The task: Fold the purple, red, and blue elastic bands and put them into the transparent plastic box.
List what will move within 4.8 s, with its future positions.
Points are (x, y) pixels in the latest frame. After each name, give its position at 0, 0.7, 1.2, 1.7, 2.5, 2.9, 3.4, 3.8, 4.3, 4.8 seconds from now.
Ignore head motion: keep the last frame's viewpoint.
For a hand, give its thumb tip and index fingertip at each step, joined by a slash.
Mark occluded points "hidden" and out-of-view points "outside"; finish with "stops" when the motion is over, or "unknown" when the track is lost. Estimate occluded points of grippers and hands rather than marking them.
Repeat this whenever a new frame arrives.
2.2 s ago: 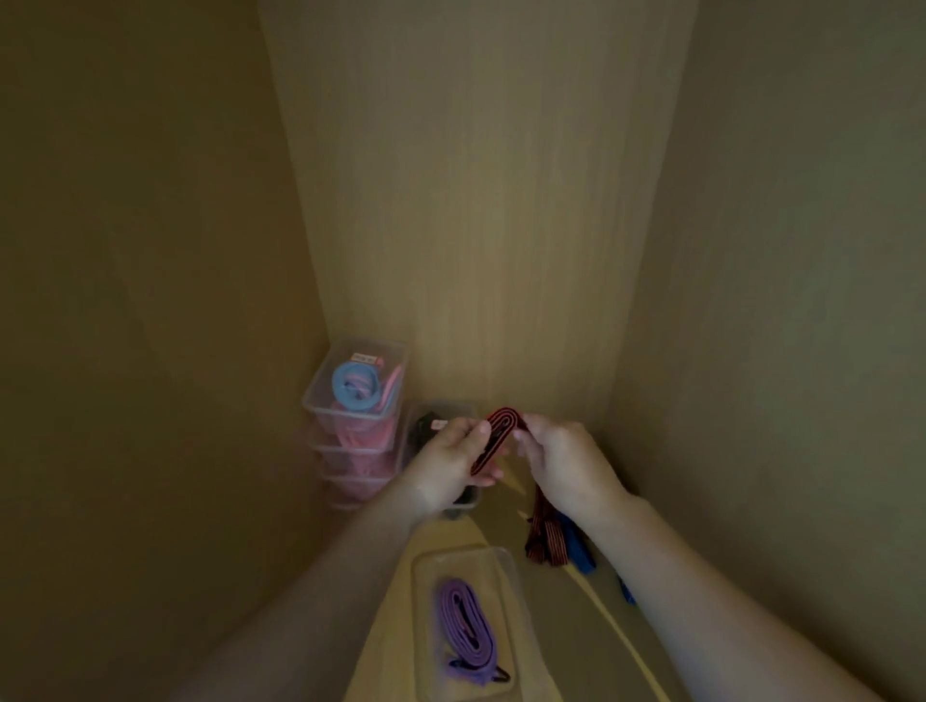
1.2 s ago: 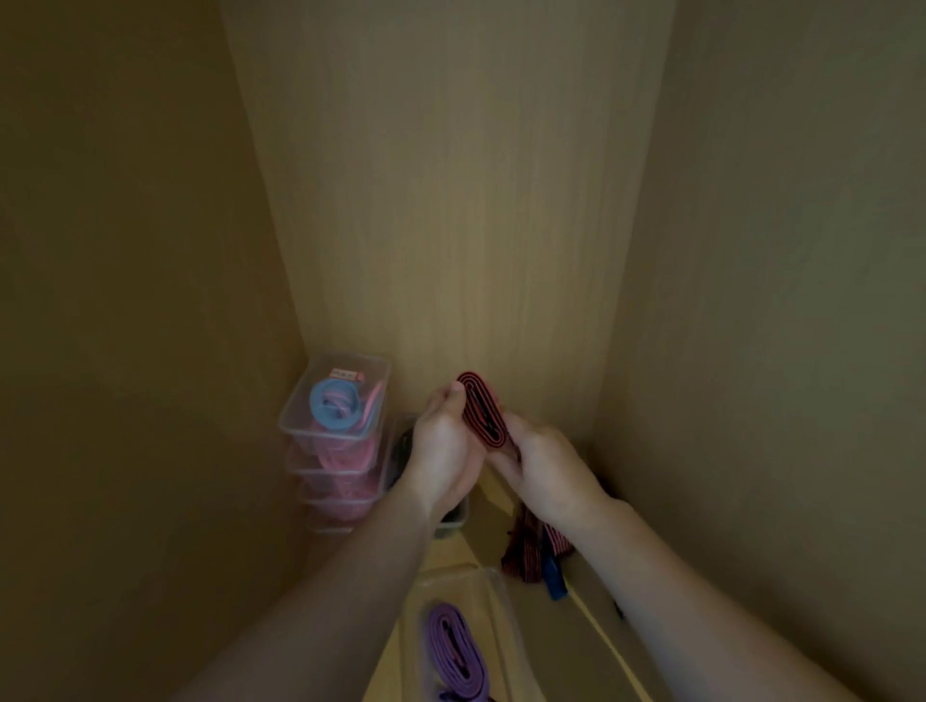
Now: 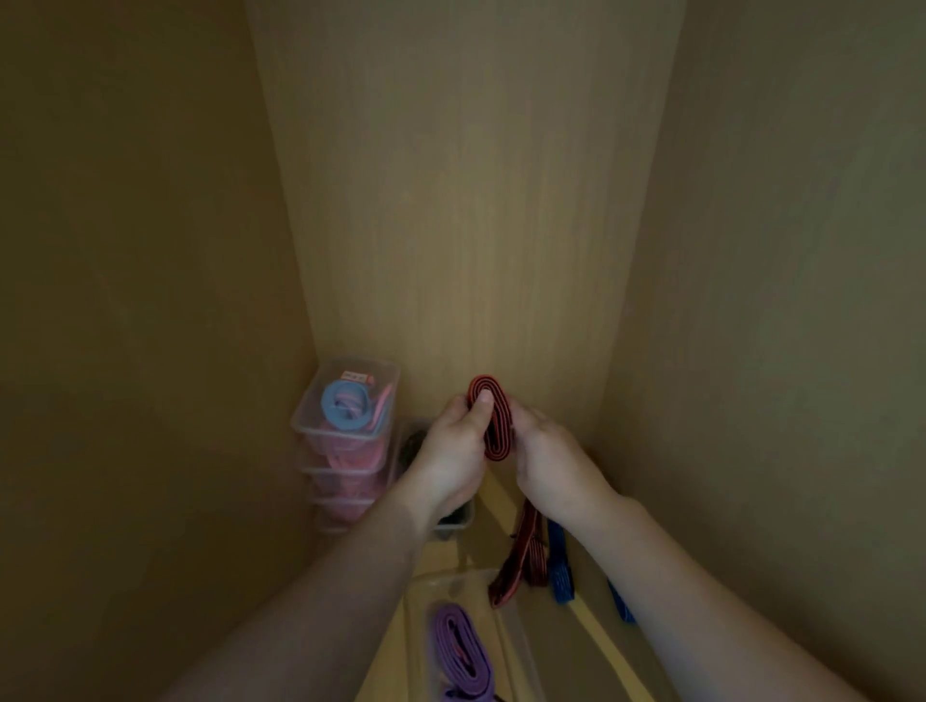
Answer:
red striped elastic band: (493, 417) (498, 443) (509, 435) (504, 431) (507, 461) (508, 529) (531, 585) (531, 612) (553, 641) (546, 628)
left hand: (491, 387)/(495, 394) (497, 430)/(492, 427) (497, 432)/(499, 435) (501, 436)/(511, 434) (509, 465)/(496, 430) (497, 563)/(495, 503) (511, 609)/(520, 545) (521, 611)/(531, 557) (550, 615)/(553, 598) (541, 602)/(539, 596)
right hand: (503, 434)/(491, 382) (517, 461)/(491, 420) (525, 440)/(513, 421) (516, 456)/(511, 414) (508, 495)/(503, 439) (510, 564)/(502, 514) (533, 618)/(523, 585) (534, 637)/(529, 577) (559, 645)/(546, 612) (553, 615)/(548, 599)

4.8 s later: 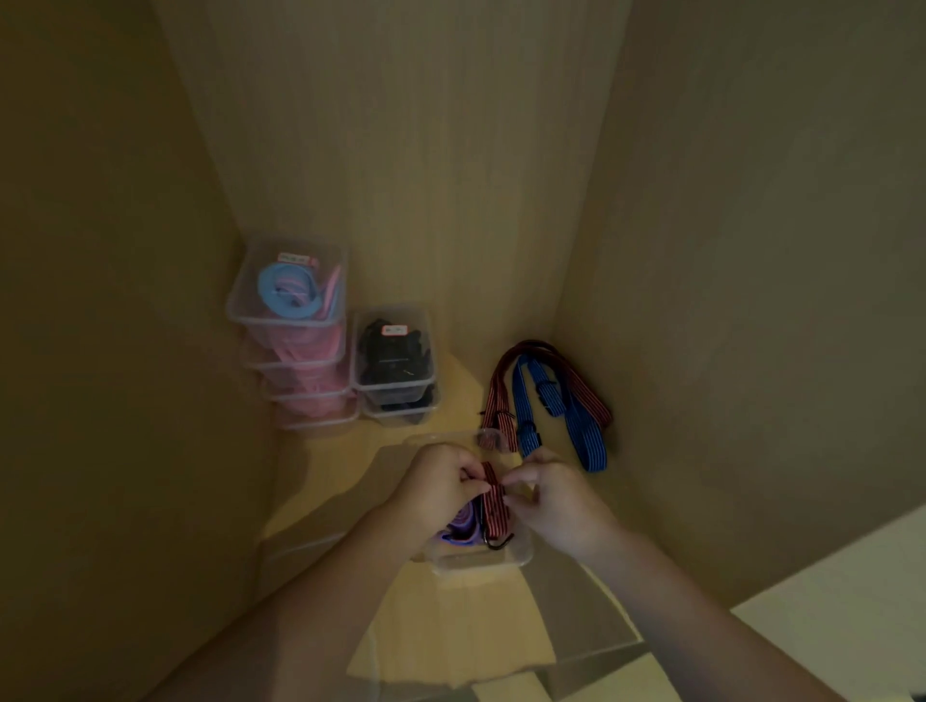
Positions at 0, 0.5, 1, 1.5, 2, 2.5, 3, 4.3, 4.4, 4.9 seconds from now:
blue striped elastic band: (563, 405) (563, 405) (549, 383) (625, 331) (586, 329) (554, 326) (557, 335) (517, 402) (513, 400) (441, 341)
left hand: (488, 484)/(486, 479) (475, 455)/(477, 458) (468, 444)/(471, 443) (528, 339)/(526, 305) (503, 318)/(510, 289) (469, 303)/(457, 259) (486, 339)/(493, 304) (473, 353)/(465, 376) (470, 355)/(472, 368) (437, 319)/(439, 334)
right hand: (501, 494)/(495, 481) (532, 439)/(522, 438) (537, 452)/(520, 445) (548, 327)/(536, 294) (537, 315)/(515, 289) (499, 323)/(497, 328) (492, 328)/(489, 313) (466, 357)/(446, 350) (461, 359)/(434, 348) (462, 355)/(434, 344)

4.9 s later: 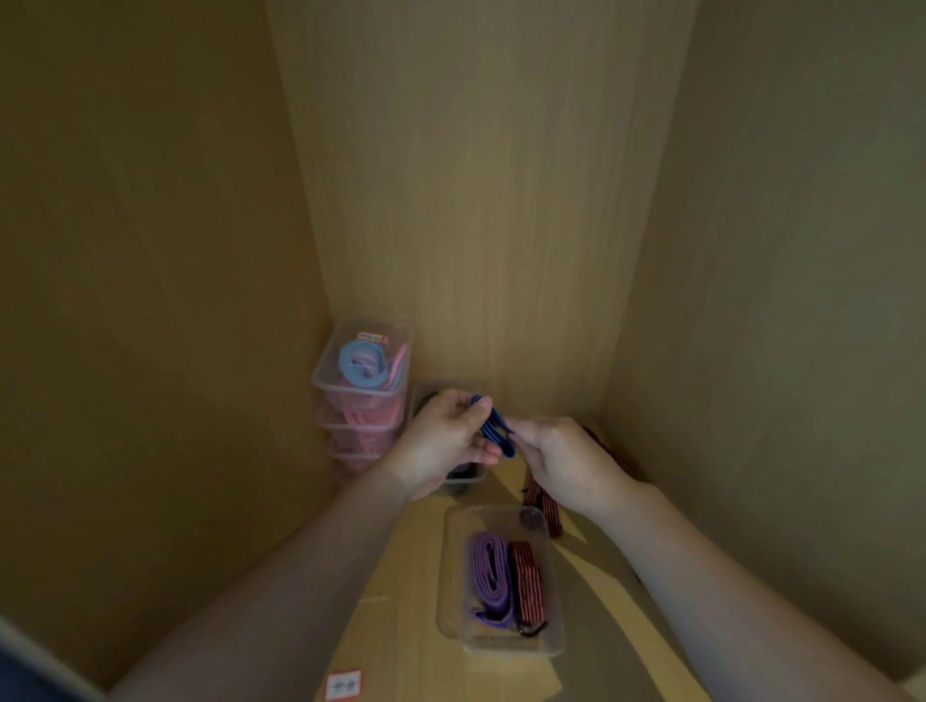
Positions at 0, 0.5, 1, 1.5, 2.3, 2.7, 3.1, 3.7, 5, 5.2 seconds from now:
blue striped elastic band: (493, 428) (489, 426) (480, 458) (490, 453) (497, 422) (497, 422) (489, 450) (481, 395) (497, 419) (489, 416)
left hand: (489, 398)/(490, 412) (473, 405)/(482, 408) (503, 441)/(480, 447) (504, 419)/(509, 431) (482, 408)/(491, 401) (492, 405)/(505, 416) (506, 425)/(507, 435) (464, 373)/(474, 385) (489, 384)/(504, 399) (469, 381)/(488, 389)
right hand: (511, 434)/(485, 421) (503, 438)/(493, 424) (501, 438)/(494, 427) (502, 425)/(490, 410) (510, 425)/(502, 413) (507, 413)/(508, 410) (508, 423)/(496, 417) (499, 448)/(489, 416) (523, 425)/(496, 389) (525, 434)/(496, 406)

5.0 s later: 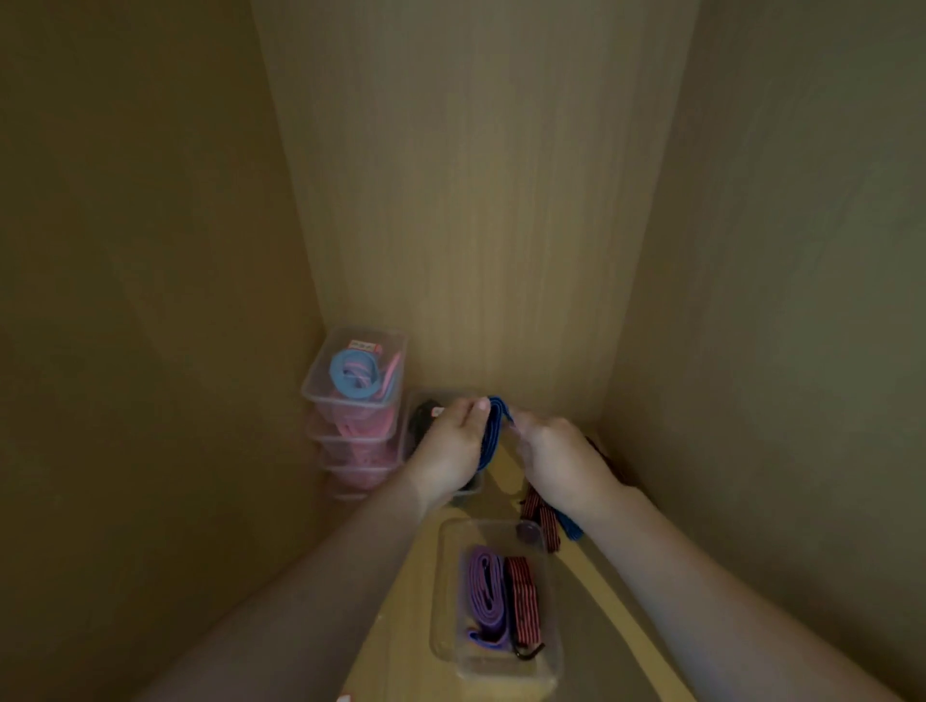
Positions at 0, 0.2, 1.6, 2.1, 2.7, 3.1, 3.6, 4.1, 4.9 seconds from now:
blue striped elastic band: (493, 430) (485, 426) (504, 374) (506, 352) (497, 376) (499, 386) (502, 379) (494, 392) (501, 382)
left hand: (485, 395)/(500, 410) (466, 392)/(485, 400) (494, 346)/(510, 352) (492, 327)/(504, 328) (489, 359)/(501, 367) (506, 353)/(510, 368) (482, 345)/(502, 354) (497, 348)/(499, 358) (508, 352)/(507, 370)
right hand: (520, 435)/(493, 399) (522, 445)/(493, 416) (525, 365)/(502, 347) (503, 394)/(498, 334) (518, 377)/(510, 370) (519, 372)/(500, 355) (495, 419)/(501, 341) (504, 418)/(496, 369) (509, 394)/(508, 344)

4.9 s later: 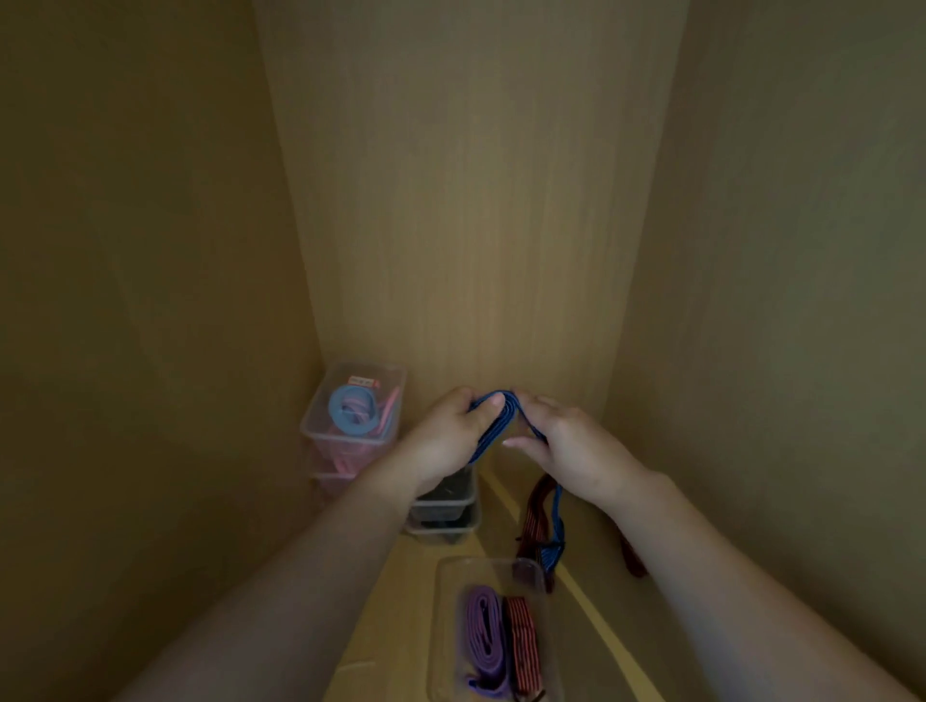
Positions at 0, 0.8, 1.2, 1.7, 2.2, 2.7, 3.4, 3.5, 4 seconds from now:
blue striped elastic band: (495, 421) (492, 414) (495, 462) (500, 448) (491, 446) (486, 498) (477, 643) (476, 636) (484, 634)
left hand: (502, 392)/(501, 409) (470, 378)/(485, 376) (499, 453)/(493, 452) (507, 430)/(498, 439) (490, 414)/(488, 423) (475, 468)/(481, 440) (479, 601)/(475, 579) (474, 586)/(473, 573) (487, 589)/(477, 577)
right hand: (504, 434)/(502, 383) (487, 457)/(486, 398) (503, 472)/(490, 446) (517, 449)/(503, 419) (500, 474)/(488, 407) (482, 556)/(485, 462) outside/(470, 610) (481, 697)/(464, 604) (488, 661)/(494, 613)

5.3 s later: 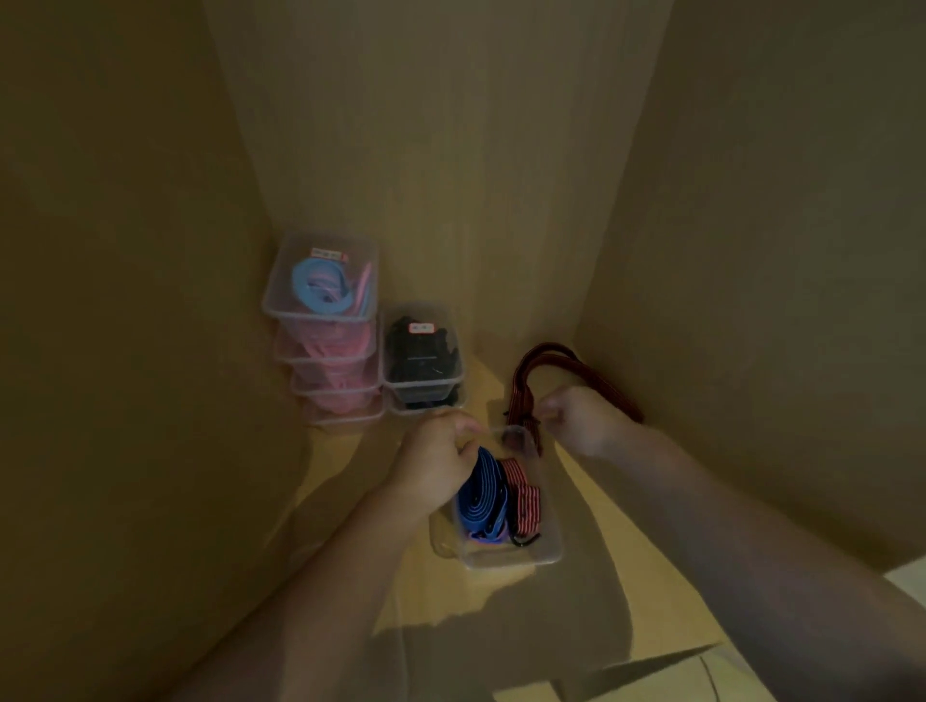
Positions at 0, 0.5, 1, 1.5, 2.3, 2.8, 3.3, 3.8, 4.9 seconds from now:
red striped elastic band: (553, 356) (552, 351) (554, 347) (491, 320) (470, 293) (472, 303) (473, 314) (466, 312) (472, 323)
left hand: (474, 436)/(481, 422) (487, 417)/(493, 408) (490, 400)/(498, 388) (477, 323)/(487, 316) (472, 284)/(469, 261) (461, 283)/(457, 284) (486, 308)/(491, 305) (464, 292)/(466, 286) (472, 316)/(471, 337)
right hand: (551, 421)/(532, 414) (520, 427)/(518, 414) (541, 401)/(542, 408) (507, 318)/(496, 305) (484, 293)/(449, 271) (478, 310)/(460, 290) (478, 305)/(464, 292) (489, 315)/(446, 276) (484, 304)/(490, 310)

